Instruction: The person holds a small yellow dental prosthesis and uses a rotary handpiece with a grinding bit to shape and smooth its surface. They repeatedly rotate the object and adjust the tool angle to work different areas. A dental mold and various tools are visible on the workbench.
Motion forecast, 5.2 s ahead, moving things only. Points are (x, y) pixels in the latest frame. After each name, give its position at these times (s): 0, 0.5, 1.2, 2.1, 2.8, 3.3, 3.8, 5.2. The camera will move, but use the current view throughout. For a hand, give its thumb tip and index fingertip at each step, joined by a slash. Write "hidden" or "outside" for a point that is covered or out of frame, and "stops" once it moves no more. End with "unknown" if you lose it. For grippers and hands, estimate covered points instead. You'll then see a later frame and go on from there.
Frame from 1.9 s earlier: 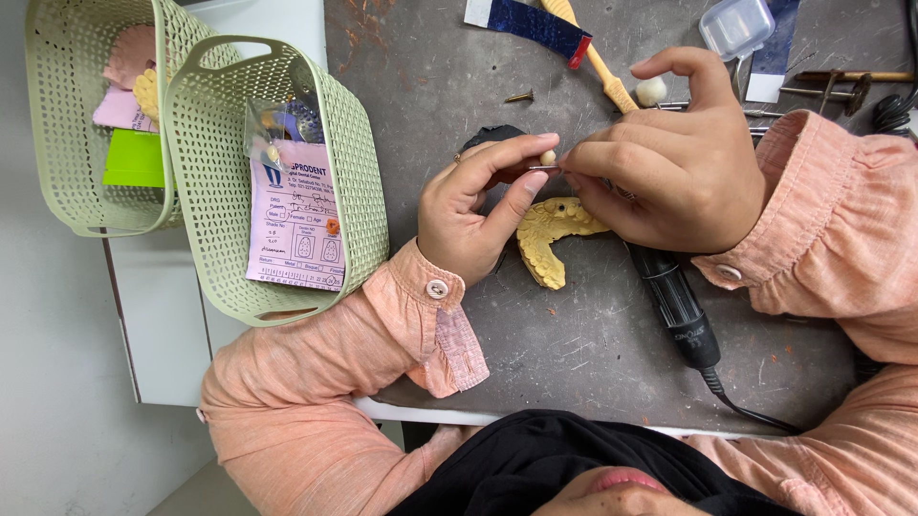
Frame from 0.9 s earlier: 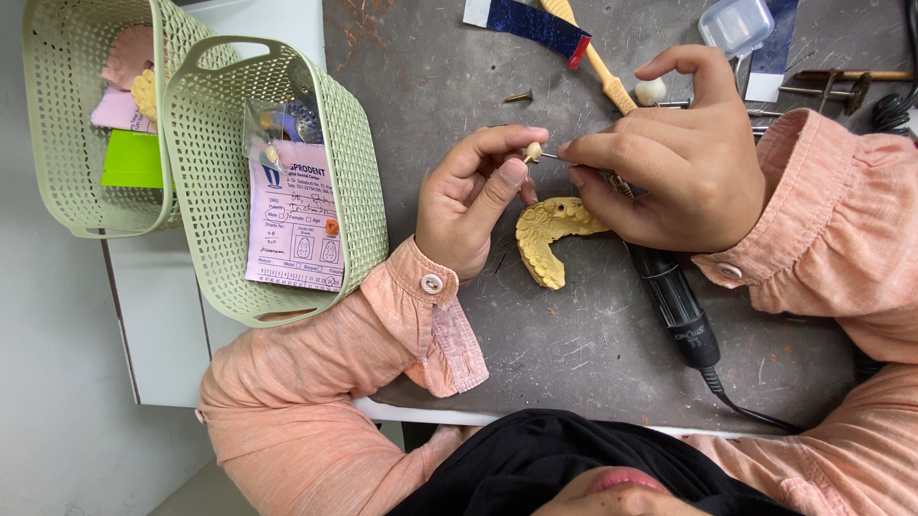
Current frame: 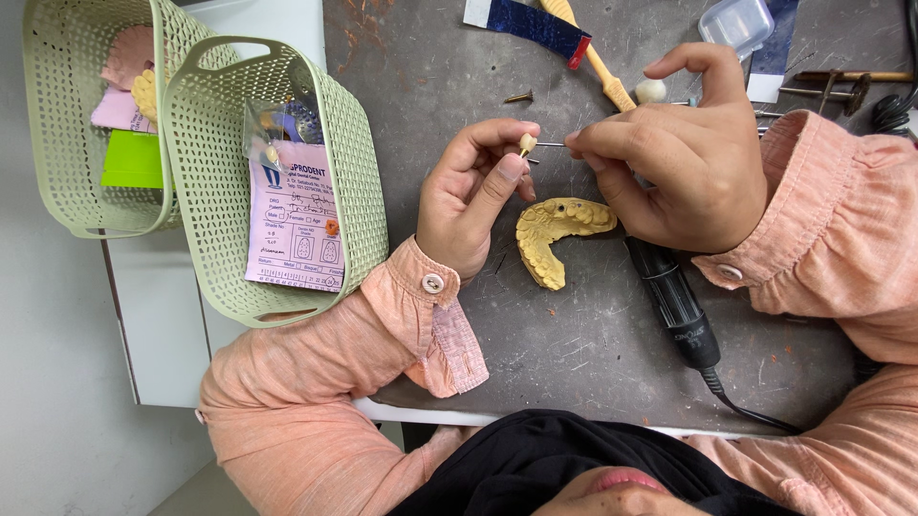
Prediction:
small ivory tooth crown: (528, 142) (526, 139) (527, 142) (528, 143) (528, 144) (526, 145) (539, 153) (548, 172)
thin metal screwdriver: (559, 145) (563, 144) (560, 149) (558, 152) (560, 151) (557, 158) (604, 139) hidden
small metal abutment: (524, 153) (523, 151) (524, 153) (525, 155) (525, 155) (525, 156) (534, 165) (550, 182)
left hand: (516, 164)/(528, 132) (516, 162)/(525, 130) (519, 165)/(525, 131) (523, 167)/(525, 133) (523, 167)/(525, 132) (521, 169)/(525, 133) (526, 176)/(532, 142) (553, 197)/(551, 160)
right hand: (594, 143)/(582, 144) (600, 143)/(591, 145) (599, 149)/(587, 150) (608, 153)/(586, 154) (606, 151)/(586, 154) (602, 155)/(584, 159) (611, 150)/(570, 158) (618, 144)/(564, 104)

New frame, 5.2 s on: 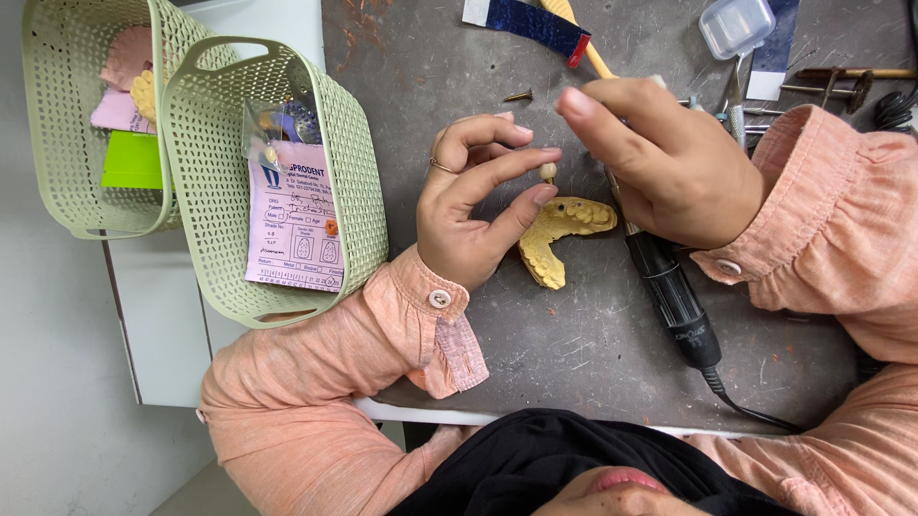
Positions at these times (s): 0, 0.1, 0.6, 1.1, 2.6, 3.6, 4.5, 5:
small ivory tooth crown: (548, 171) (550, 173) (550, 178) (551, 180) (553, 187) (556, 187) (564, 202) (565, 205)
thin metal screwdriver: hidden hidden (562, 169) hidden hidden hidden (580, 196) (582, 198)
small metal abutment: (549, 181) (551, 183) (553, 187) (554, 190) (553, 199) (557, 198) hidden hidden
left hand: (553, 196)/(551, 158) (556, 198)/(554, 160) (553, 199)/(553, 162) (553, 201)/(554, 164) (552, 210)/(558, 171) (557, 211)/(561, 175) (568, 221)/(566, 185) (569, 224)/(569, 187)
right hand: (618, 142)/(563, 103) (612, 141)/(603, 74) (605, 160)/(576, 159) (608, 177)/(574, 176) (573, 207)/(590, 176) (608, 181)/(612, 153) (596, 191)/(597, 177) (598, 195)/(599, 180)

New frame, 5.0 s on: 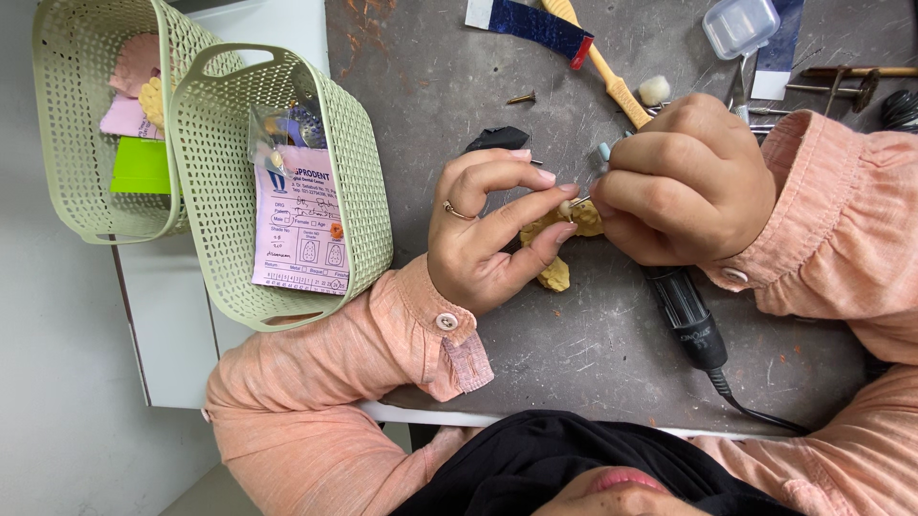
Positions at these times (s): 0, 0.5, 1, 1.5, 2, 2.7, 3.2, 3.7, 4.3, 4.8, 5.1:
thin metal screwdriver: (582, 201) (584, 203) (584, 206) (584, 208) (583, 210) (586, 204) (585, 204) (586, 191) (588, 173) (586, 178) (585, 181)
right hand: (599, 197)/(599, 183) (597, 202)/(597, 186) (597, 203)/(599, 190) (598, 205)/(598, 192) (596, 206)/(599, 191) (595, 204)/(598, 188) (596, 205)/(599, 189) (599, 182)/(606, 176) (606, 162)/(615, 157) (621, 166)/(625, 172) (646, 160)/(698, 157)

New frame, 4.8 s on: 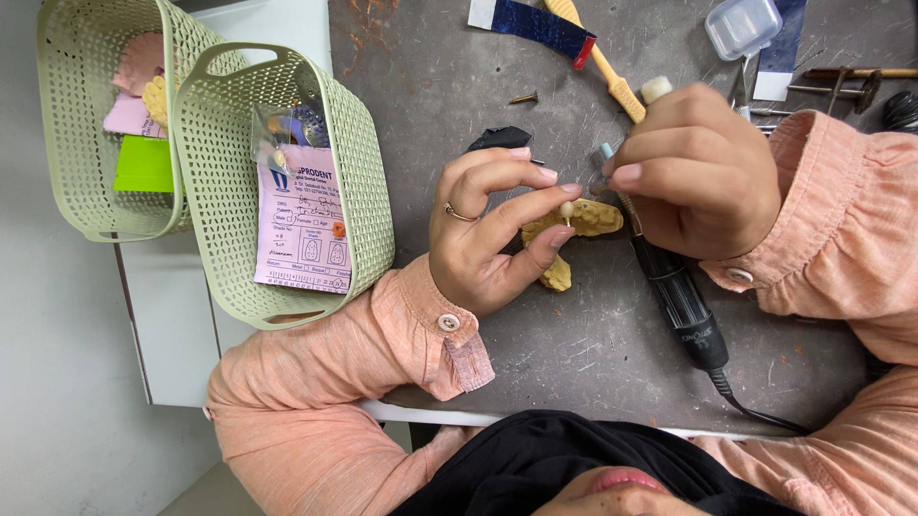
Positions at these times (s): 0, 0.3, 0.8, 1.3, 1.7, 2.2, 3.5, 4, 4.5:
small ivory tooth crown: (567, 209) (565, 208) (560, 205) (561, 205) (561, 206) (565, 209) (542, 198) (543, 193) (530, 173)
thin metal screwdriver: (588, 178) (586, 181) (584, 187) hidden hidden hidden (566, 121) stops
small metal abutment: (568, 222) (567, 220) hidden hidden hidden hidden (555, 199) (556, 194) (561, 162)
left hand: (571, 229)/(568, 192) (571, 228)/(566, 191) (568, 222)/(561, 186) (570, 224)/(563, 188) (572, 223)/(565, 188) (574, 226)/(568, 190) (554, 210)/(536, 186) (549, 207)/(538, 183) (537, 191)/(526, 167)
right hand: (623, 166)/(627, 172) (648, 160)/(701, 157) (607, 192)/(590, 191) (615, 215)/(589, 194) (615, 213)/(582, 198) (608, 210)/(584, 199) (569, 192)/(569, 167) (572, 196)/(576, 174) (584, 174)/(589, 146)

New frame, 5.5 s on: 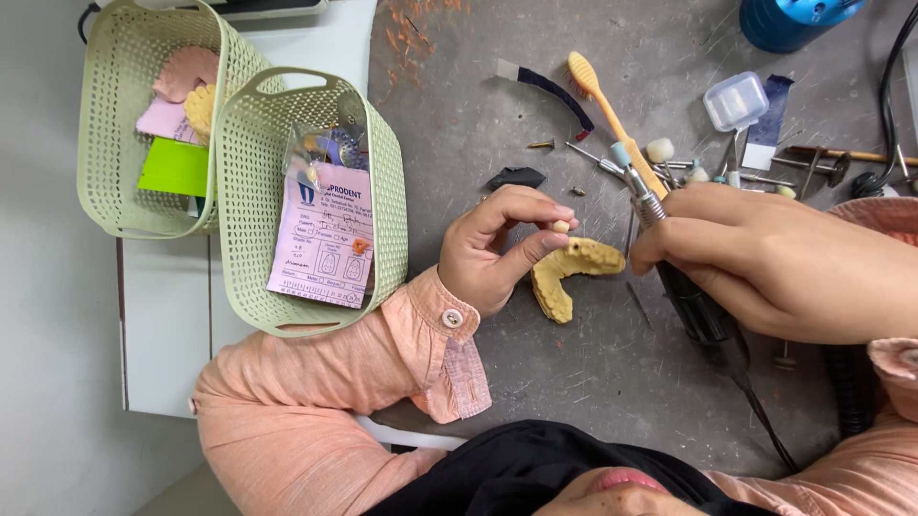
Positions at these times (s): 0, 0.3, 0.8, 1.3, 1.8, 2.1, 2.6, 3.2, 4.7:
small ivory tooth crown: (561, 226) (566, 237) (559, 246) (587, 284) (595, 289) (560, 219) (578, 236) stops
black rotary handpiece: (694, 298) (668, 298) (760, 172) (667, 204) (735, 242) (730, 301) (722, 327) (733, 341) (733, 345)
left hand: (559, 242)/(558, 216) (559, 251)/(567, 228) (552, 257)/(559, 237) (575, 289)/(594, 281) (585, 299)/(604, 285) (556, 234)/(566, 209) (564, 245)/(576, 228) stops
right hand: (680, 273)/(637, 265) (671, 265)/(637, 257) (785, 166)/(758, 109) (698, 201)/(667, 90) (655, 221)/(708, 128) (659, 288)/(662, 189) (633, 288)/(646, 251) (634, 303)/(643, 272) (632, 308)/(639, 277)

